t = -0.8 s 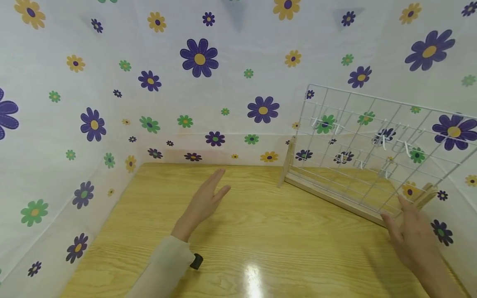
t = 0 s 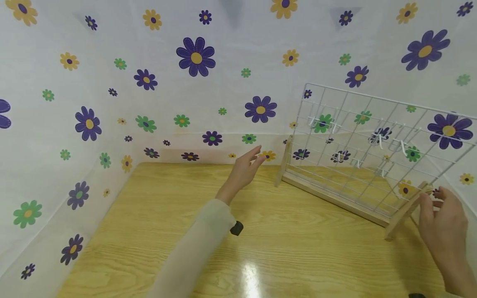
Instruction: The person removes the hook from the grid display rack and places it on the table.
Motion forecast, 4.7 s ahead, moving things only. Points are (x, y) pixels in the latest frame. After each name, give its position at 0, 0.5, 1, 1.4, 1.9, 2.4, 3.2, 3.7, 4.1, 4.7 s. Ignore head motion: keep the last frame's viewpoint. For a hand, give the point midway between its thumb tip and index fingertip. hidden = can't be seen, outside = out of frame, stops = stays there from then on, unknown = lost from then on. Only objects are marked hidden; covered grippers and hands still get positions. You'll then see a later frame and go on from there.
white wire grid rack with wooden base: (359, 148) (359, 148) (357, 150) (348, 151) (346, 151) (335, 153) (307, 152) (290, 151) (282, 151) (267, 150)
left hand: (264, 150) (276, 146) (278, 146) (275, 146) (275, 146) (267, 148) (245, 150) (230, 150) (222, 151) (209, 150)
right hand: (428, 189) (421, 187) (416, 189) (406, 185) (403, 183) (391, 176) (365, 169) (347, 165) (339, 163) (323, 160)

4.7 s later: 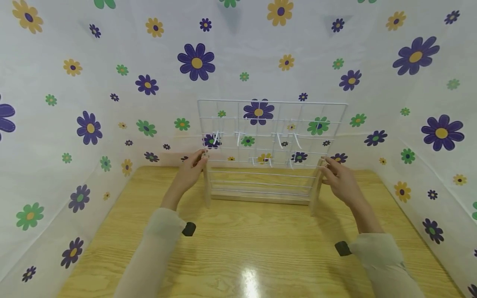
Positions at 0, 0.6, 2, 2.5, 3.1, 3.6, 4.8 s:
white wire grid rack with wooden base: (265, 151) (255, 150) (240, 149) stops
long white metal hook: (296, 137) (296, 137) (296, 137) (296, 137) (296, 137) (296, 137) (271, 131)
left hand: (209, 152) (198, 153) (186, 152) stops
right hand: (321, 161) (309, 159) (296, 155) (296, 155) (304, 146) (284, 139) (274, 138)

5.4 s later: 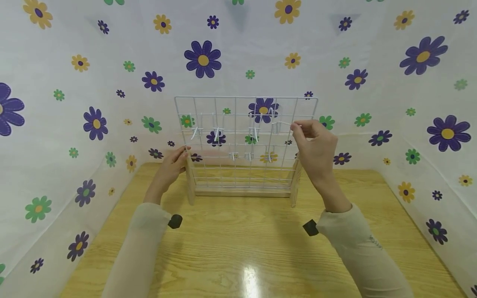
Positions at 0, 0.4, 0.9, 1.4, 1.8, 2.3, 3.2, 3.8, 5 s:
long white metal hook: (284, 123) (288, 120) (302, 122) (323, 129) (335, 142) (338, 160) (331, 193) (326, 208) (328, 219)
right hand: (294, 126) (298, 124) (319, 127) (340, 134) (350, 147) (352, 166) (340, 197) (334, 209) (337, 219)

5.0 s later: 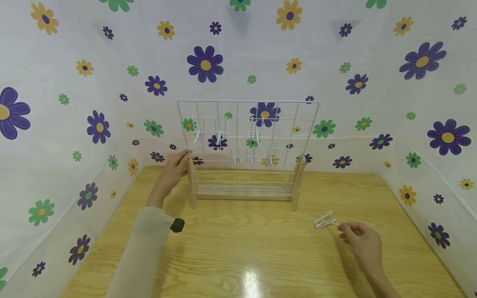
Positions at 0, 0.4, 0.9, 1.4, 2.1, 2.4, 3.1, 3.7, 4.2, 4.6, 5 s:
right hand: (339, 223) (339, 231) (337, 241) (335, 248) (335, 249) (334, 249) (334, 249) (333, 236) (322, 208) (311, 194) (301, 179)

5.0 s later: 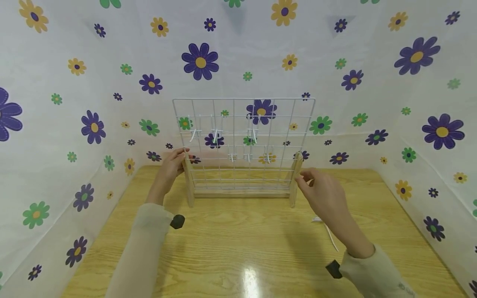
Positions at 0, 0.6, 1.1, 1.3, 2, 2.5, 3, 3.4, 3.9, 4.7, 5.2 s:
long white metal hook: (253, 133) (253, 133) (253, 133) (253, 133) (255, 131) (256, 129) (257, 126) (264, 122) (277, 126) (307, 147) (323, 162)
right hand: (298, 177) (282, 157) (261, 145) (257, 143) (259, 136) (260, 134) (263, 129) (270, 126) (287, 130) (317, 151) (333, 167)

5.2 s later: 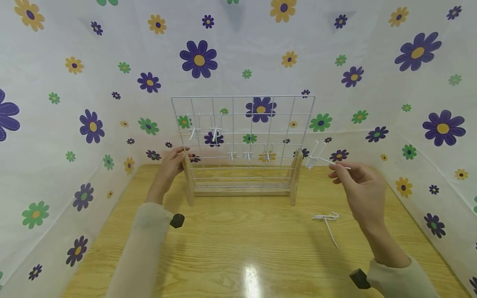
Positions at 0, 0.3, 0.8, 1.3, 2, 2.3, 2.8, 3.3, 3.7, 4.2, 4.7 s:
long white metal hook: (323, 160) (328, 167) (333, 179) (333, 196) (315, 212) (306, 218) (300, 219) (299, 219) (297, 220) (297, 224) (296, 225)
right hand: (333, 165) (338, 172) (342, 185) (340, 200) (322, 215) (314, 219) (308, 219) (305, 219) (304, 224) (303, 231) (298, 238)

